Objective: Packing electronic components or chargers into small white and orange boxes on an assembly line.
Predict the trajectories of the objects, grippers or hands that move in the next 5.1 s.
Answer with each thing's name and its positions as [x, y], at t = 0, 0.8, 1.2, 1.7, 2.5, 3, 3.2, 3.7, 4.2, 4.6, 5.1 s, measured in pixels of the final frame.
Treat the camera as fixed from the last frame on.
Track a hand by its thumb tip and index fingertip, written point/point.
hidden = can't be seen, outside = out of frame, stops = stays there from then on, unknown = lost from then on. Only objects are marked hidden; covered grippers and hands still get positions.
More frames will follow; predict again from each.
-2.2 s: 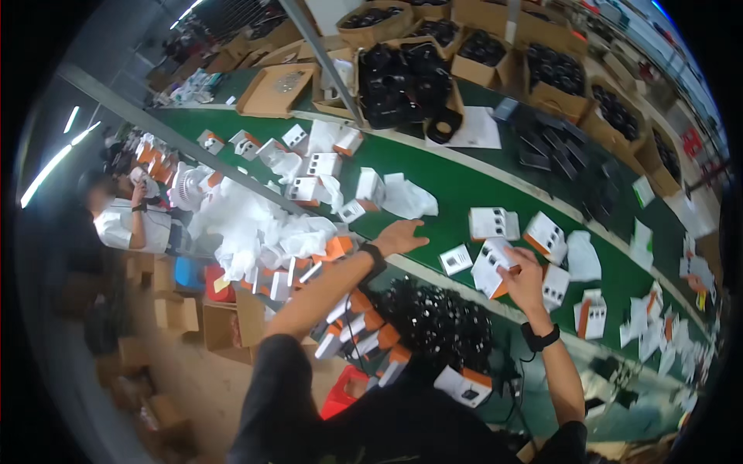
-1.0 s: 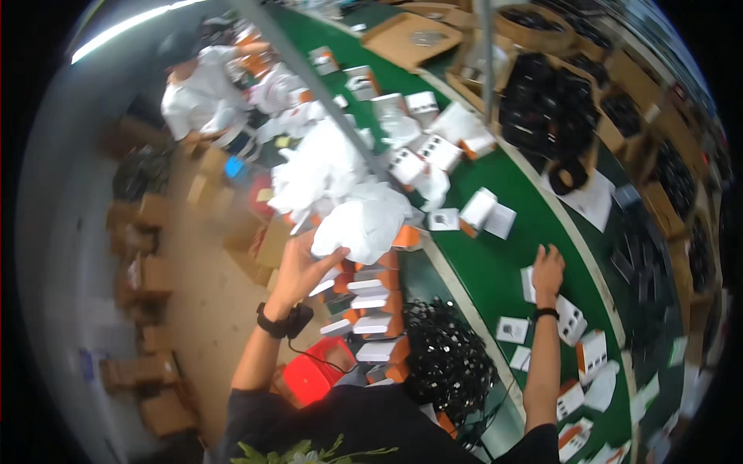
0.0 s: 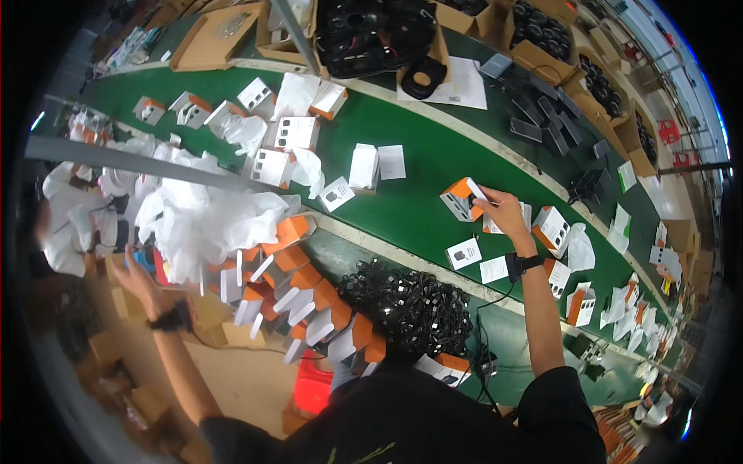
white and orange box: [462, 200] [499, 200] [511, 208] [515, 216] [524, 227] [525, 233] [528, 232] [540, 242] stops
left hand: [130, 244]/[125, 246] [474, 218]/[487, 207] [489, 218]/[491, 215] [489, 222]/[491, 217] [493, 229]/[512, 223] [492, 237]/[514, 228] [493, 233]/[517, 228] [493, 233]/[518, 228] [505, 242]/[524, 231] [512, 248]/[524, 234] [527, 251]/[530, 243]
right hand: [478, 202]/[480, 185] [495, 206]/[497, 210] [499, 217]/[498, 224] [505, 229]/[507, 213] [502, 242]/[512, 223] [509, 250]/[517, 229] [511, 250]/[520, 230] [515, 253]/[529, 234] [521, 256]/[530, 240] [519, 256]/[525, 244] [530, 252]/[525, 252]

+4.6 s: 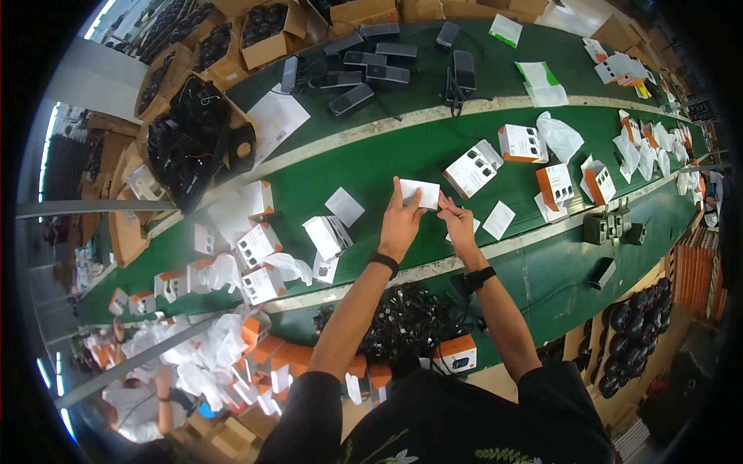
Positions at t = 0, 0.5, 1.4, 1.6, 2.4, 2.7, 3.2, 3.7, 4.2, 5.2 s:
white and orange box: [419, 195] [430, 191] [429, 162] [456, 159] stops
white and orange box: [327, 235] [327, 235] [352, 218] [372, 229] [383, 237] [382, 232] [386, 240] [392, 235] [399, 236] [422, 235]
left hand: [426, 211]/[424, 189] [442, 201]/[438, 191] [368, 227]/[329, 213] [368, 246]/[362, 216] [369, 238]/[369, 227] [363, 219]/[359, 211] [377, 249]/[362, 234] [375, 252]/[367, 240] [389, 234]/[382, 219] [404, 262]/[404, 253]
right hand: [442, 210]/[439, 194] [453, 195]/[452, 197] [430, 176]/[432, 148] [398, 229]/[385, 197] [398, 242]/[396, 219] [400, 249]/[395, 235] [404, 249]/[403, 238] [400, 221]/[403, 216] [407, 233]/[399, 219] [430, 221]/[429, 195]

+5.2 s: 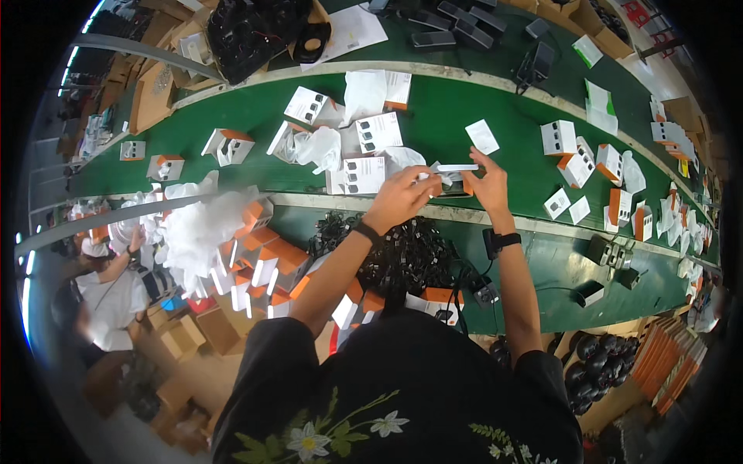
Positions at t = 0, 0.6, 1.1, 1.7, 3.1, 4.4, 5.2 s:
white and orange box: [454, 180] [469, 184] [484, 177] [498, 182] [517, 184] [544, 170] [536, 168]
white and orange box: [287, 140] [287, 140] [287, 140] [287, 140] [287, 140] [287, 140] [400, 148]
coiled black cable: hidden [421, 220] [460, 184] [467, 190] hidden hidden hidden
left hand: [432, 195]/[436, 187] [419, 228]/[431, 222] [458, 187]/[463, 182] [465, 186]/[468, 178] [473, 206]/[487, 191] [414, 205]/[415, 194] [407, 170]/[388, 139]
right hand: [466, 170]/[474, 148] [475, 179]/[480, 183] [476, 187]/[486, 170] [477, 197]/[488, 187] [483, 210]/[491, 192] [545, 178]/[564, 172] [407, 200]/[405, 195]

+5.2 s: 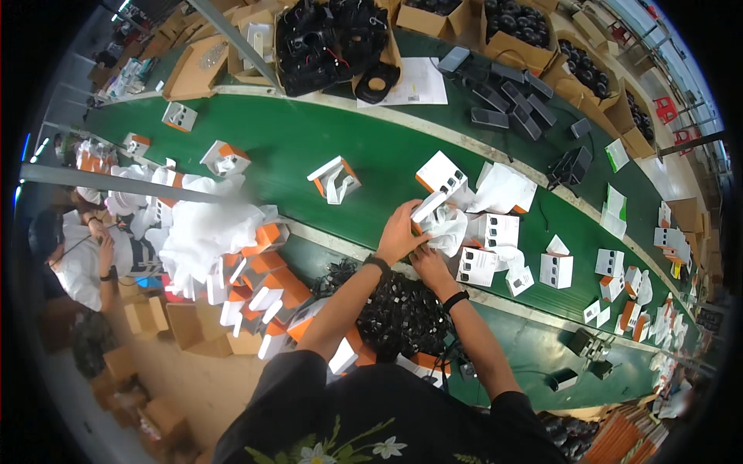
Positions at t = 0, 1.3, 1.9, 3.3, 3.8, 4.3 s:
white and orange box: [430, 213] [412, 226] [420, 229] [429, 237] [484, 230] [484, 230]
white and orange box: [334, 180] [334, 180] [334, 180] [334, 180] [334, 180] [406, 206]
left hand: [431, 237]/[422, 203] [405, 236]/[408, 216] [415, 222]/[416, 211] [423, 256]/[438, 237] [371, 230]/[359, 185] [409, 225]/[397, 191]
right hand: [418, 263]/[417, 257] [423, 230]/[422, 223] [437, 236]/[442, 222] [433, 250]/[438, 232] [428, 227]/[437, 195] [411, 295]/[400, 285]

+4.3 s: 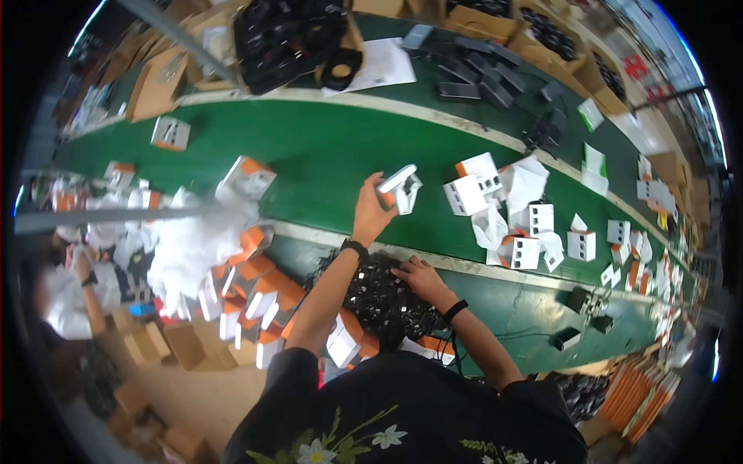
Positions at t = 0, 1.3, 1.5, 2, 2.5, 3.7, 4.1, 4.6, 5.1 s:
white and orange box: [399, 189] [427, 209] [434, 202] [457, 219] [481, 228] [497, 213] stops
white and orange box: [248, 180] [248, 180] [248, 180] [248, 180] [248, 180] [346, 210] [380, 221] [386, 220] [398, 216]
coiled black cable: [401, 269] [416, 208] [415, 204] hidden hidden hidden hidden hidden hidden
coiled black cable: hidden hidden hidden hidden hidden [421, 256] [421, 256] [389, 215] hidden
left hand: [400, 208]/[383, 175] [408, 206]/[401, 185] [419, 209]/[406, 186] [428, 212]/[437, 194] [436, 229]/[448, 213] [346, 216]/[337, 189] [381, 224]/[372, 199] [382, 227]/[374, 196] [390, 227]/[379, 198]
right hand: [410, 278]/[398, 270] [421, 214]/[422, 206] [424, 213]/[425, 202] [440, 228]/[441, 219] [453, 228]/[452, 219] [429, 263]/[430, 251] [418, 260]/[419, 250] [398, 221]/[395, 209] [392, 223]/[385, 208]

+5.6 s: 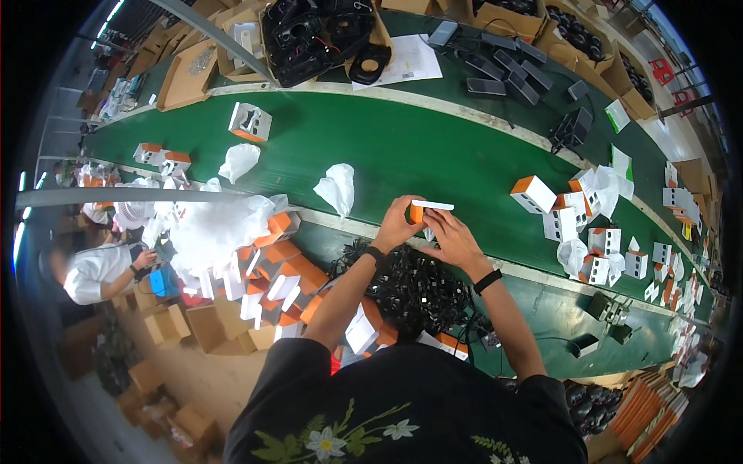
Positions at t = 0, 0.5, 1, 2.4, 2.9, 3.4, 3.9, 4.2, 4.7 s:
white and orange box: [430, 215] [439, 222] [451, 224] [522, 194] stops
white and orange box: [250, 122] [250, 122] [250, 122] [250, 122] [250, 122] [250, 122] [250, 122] [262, 127] [335, 164]
white plastic wrapper: [337, 188] [337, 188] [337, 188] [337, 188] [383, 232] hidden hidden hidden hidden
white plastic wrapper: [239, 161] [239, 161] [239, 161] [256, 180] [310, 304] hidden hidden hidden hidden
left hand: [429, 225]/[425, 199] [430, 218]/[433, 205] [441, 237]/[455, 219] [294, 188]/[285, 179] [372, 250]/[370, 238] [189, 259]/[165, 258] [307, 174]/[267, 145] [324, 142]/[290, 129] [355, 188]/[350, 159]
right hand: [434, 236]/[431, 217] [445, 233]/[445, 224] [455, 240]/[461, 229] [408, 222]/[400, 195] [395, 232]/[394, 223] [427, 282]/[425, 258] [437, 275]/[431, 255] [441, 280]/[441, 266] [456, 266]/[457, 264]

